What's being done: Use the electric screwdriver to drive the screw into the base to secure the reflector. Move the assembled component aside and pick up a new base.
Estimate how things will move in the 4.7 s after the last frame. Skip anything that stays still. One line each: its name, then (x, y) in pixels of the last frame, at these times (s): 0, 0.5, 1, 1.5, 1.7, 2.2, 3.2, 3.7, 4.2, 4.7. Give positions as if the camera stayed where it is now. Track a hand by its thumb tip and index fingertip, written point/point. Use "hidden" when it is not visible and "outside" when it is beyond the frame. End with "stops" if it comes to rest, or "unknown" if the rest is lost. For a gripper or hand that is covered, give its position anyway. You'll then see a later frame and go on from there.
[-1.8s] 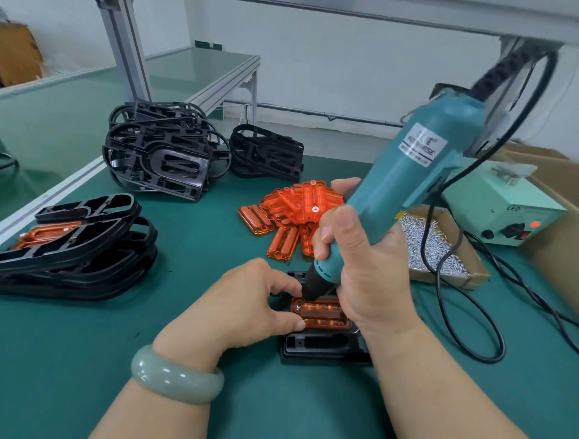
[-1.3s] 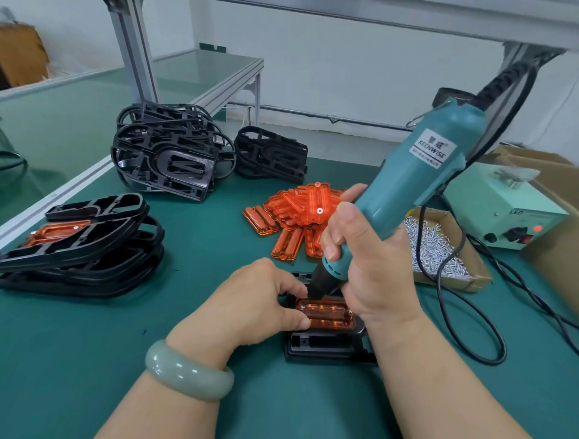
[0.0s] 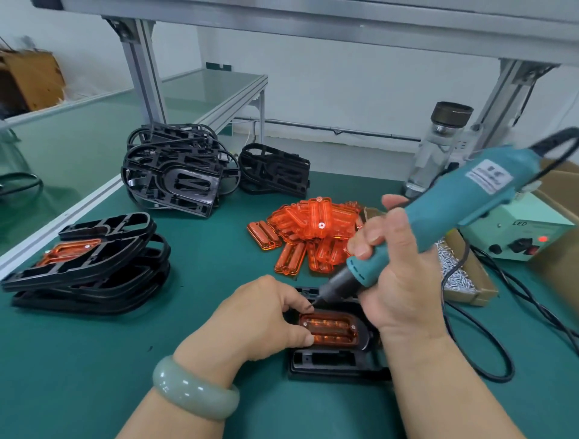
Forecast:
teal electric screwdriver: (434, 215) (483, 241) (480, 247) (478, 252) (470, 253) (459, 255) (453, 253) (451, 251) (463, 254) (482, 251)
black base with orange reflector: (348, 337) (355, 333) (366, 334) (261, 329) (197, 351) (109, 358) (95, 351) stops
black plastic base: (181, 185) (181, 185) (181, 185) (181, 185) (181, 185) (181, 185) (181, 176) (173, 176) (223, 178) (314, 260)
left hand: (317, 334)/(316, 301) (323, 318)/(321, 285) (393, 375)/(390, 290) (281, 366)/(307, 286) (222, 396)/(268, 317) (212, 374)/(244, 310) (222, 214)/(220, 215) (208, 222)/(210, 226) (238, 211)/(232, 204) (267, 252)/(286, 227)
right hand: (383, 202)/(377, 198) (480, 208)/(463, 209) unknown

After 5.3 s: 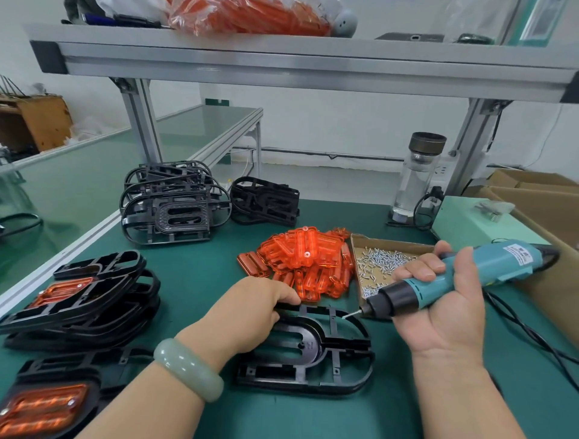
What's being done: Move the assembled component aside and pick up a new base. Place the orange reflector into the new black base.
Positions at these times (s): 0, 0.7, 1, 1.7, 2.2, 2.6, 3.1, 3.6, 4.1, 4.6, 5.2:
teal electric screwdriver: (452, 278) (443, 277) (438, 277) (435, 277) (434, 278) (434, 278) (436, 279) (432, 280) (431, 280) (432, 280) (454, 276)
orange reflector: (280, 288) (280, 288) (286, 283) (296, 274) (300, 284) (308, 300) (260, 325) (286, 349) (284, 354) (286, 356) (313, 353)
left hand: (278, 306)/(302, 289) (283, 277)/(278, 266) (293, 285)/(282, 277) (283, 268)/(306, 269) (293, 281)/(315, 282) (304, 314)/(318, 290) (257, 304)/(261, 311) (291, 318)/(296, 319) (289, 318)/(297, 311) (277, 338)/(284, 337) (322, 284)/(328, 278)
right hand: (462, 245)/(443, 247) (452, 245)/(433, 245) (447, 246)/(429, 248) (443, 246)/(425, 246) (443, 246)/(424, 248) (443, 247)/(425, 250) (445, 247)/(427, 250) (438, 246)/(421, 251) (438, 247)/(422, 250) (439, 246)/(422, 250) (461, 244)/(444, 248)

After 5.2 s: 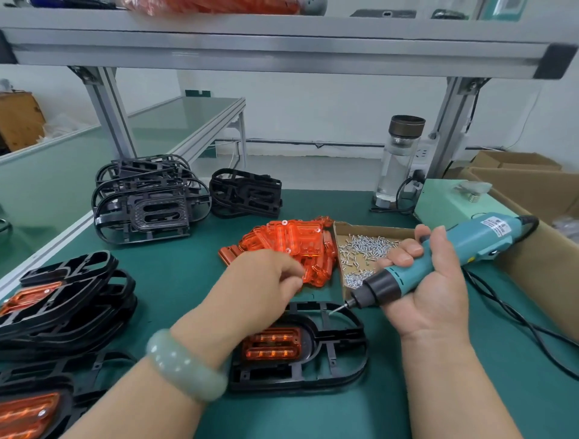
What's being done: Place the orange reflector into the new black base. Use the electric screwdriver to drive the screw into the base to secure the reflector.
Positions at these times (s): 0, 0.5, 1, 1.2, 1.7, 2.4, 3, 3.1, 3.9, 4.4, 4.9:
teal electric screwdriver: (431, 259) (441, 260) (432, 261) (432, 262) (421, 268) (411, 271) (410, 270) (410, 270) (413, 271) (409, 268) (415, 270)
left hand: (302, 274)/(308, 268) (357, 269)/(359, 277) (369, 250)/(370, 253) (343, 222)/(345, 221) (281, 286)/(281, 269) (288, 302)/(299, 303) (293, 300)/(304, 310) (295, 298)/(302, 311) (285, 302)/(300, 292) (287, 304)/(296, 315) (269, 316)/(279, 317)
right hand: (437, 226)/(421, 231) (449, 225)/(430, 227) (444, 228)/(422, 229) (441, 228)/(424, 230) (429, 231)/(416, 237) (418, 233)/(405, 243) stops

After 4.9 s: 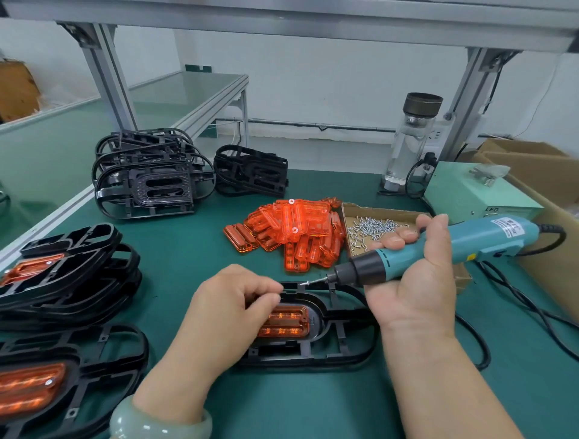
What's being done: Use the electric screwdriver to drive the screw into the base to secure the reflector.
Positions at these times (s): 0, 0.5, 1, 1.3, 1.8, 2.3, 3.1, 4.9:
teal electric screwdriver: (432, 251) (426, 238) (425, 225) (420, 222) (387, 198) (384, 198) (380, 199) hidden
small silver screw: (303, 284) (313, 306) (313, 316) (312, 320) (308, 324) (306, 325) hidden hidden
left hand: (278, 293)/(290, 294) (297, 313)/(306, 306) stops
right hand: (436, 210)/(421, 223) (404, 209)/(404, 225) (385, 208)/(390, 216) (377, 210)/(380, 213) (335, 210)/(339, 199) (324, 219)/(332, 214) (315, 224)/(325, 209) unknown

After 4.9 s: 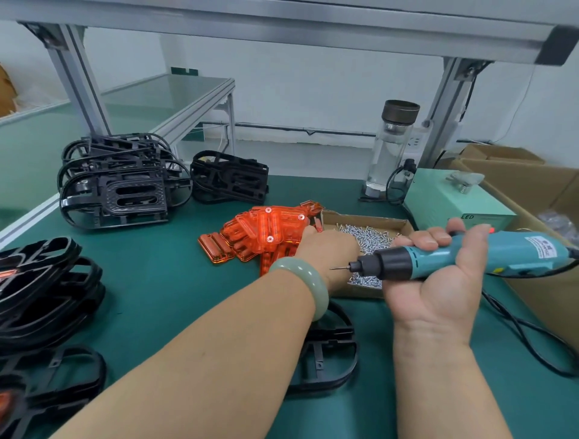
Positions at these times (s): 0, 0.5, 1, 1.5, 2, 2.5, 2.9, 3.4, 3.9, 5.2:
teal electric screwdriver: hidden hidden (450, 259) (446, 259) (435, 261) (420, 260) (414, 262) (410, 263) (401, 263) (400, 263)
small silver screw: hidden hidden hidden hidden hidden (220, 271) (236, 276) (258, 283) (280, 290) (286, 289)

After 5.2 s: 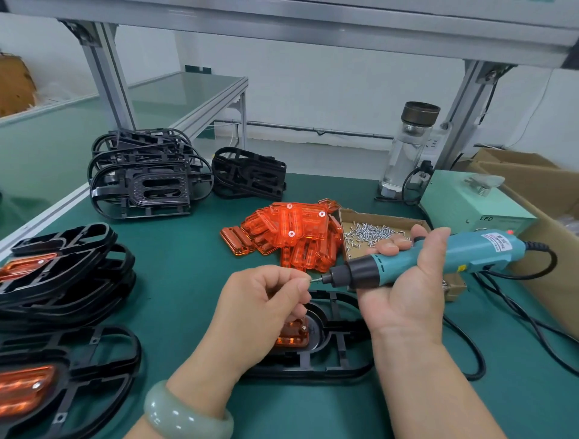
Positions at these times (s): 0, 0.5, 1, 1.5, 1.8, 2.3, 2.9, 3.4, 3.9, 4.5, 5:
teal electric screwdriver: (423, 259) (417, 258) (424, 258) (414, 256) (399, 252) (390, 244) (385, 242) (367, 223) (338, 206) (336, 207) (347, 209)
black plastic base: (308, 336) (308, 336) (308, 336) (306, 336) (322, 339) (318, 339) stops
orange reflector: (290, 333) (290, 333) (290, 333) (278, 332) (299, 334) (300, 334) stops
small silver screw: (304, 329) (304, 329) (304, 329) (303, 328) (324, 330) (325, 330) (325, 330) (325, 330) hidden hidden hidden
small silver screw: (312, 280) (310, 281) (299, 281) (293, 292) (282, 317) (281, 324) (277, 329) (271, 333) (269, 334) (267, 336) (278, 322)
left hand: (304, 278)/(316, 280) (304, 282)/(310, 281) (251, 305)/(257, 284) (264, 339)/(266, 301) (290, 344)/(290, 311) (287, 344)/(286, 319) (287, 344)/(286, 320) (286, 344)/(289, 316) (288, 344)/(290, 318) (289, 343)/(289, 331) (287, 334)/(292, 308)
right hand: (438, 221)/(418, 228) (435, 222)/(411, 226) (442, 220)/(419, 227) (425, 218)/(406, 225) (398, 220)/(381, 234) (369, 216)/(360, 228) (361, 222)/(353, 224) (335, 223)/(329, 212) (290, 226)/(290, 207) (288, 228)/(281, 207) (297, 224)/(293, 206)

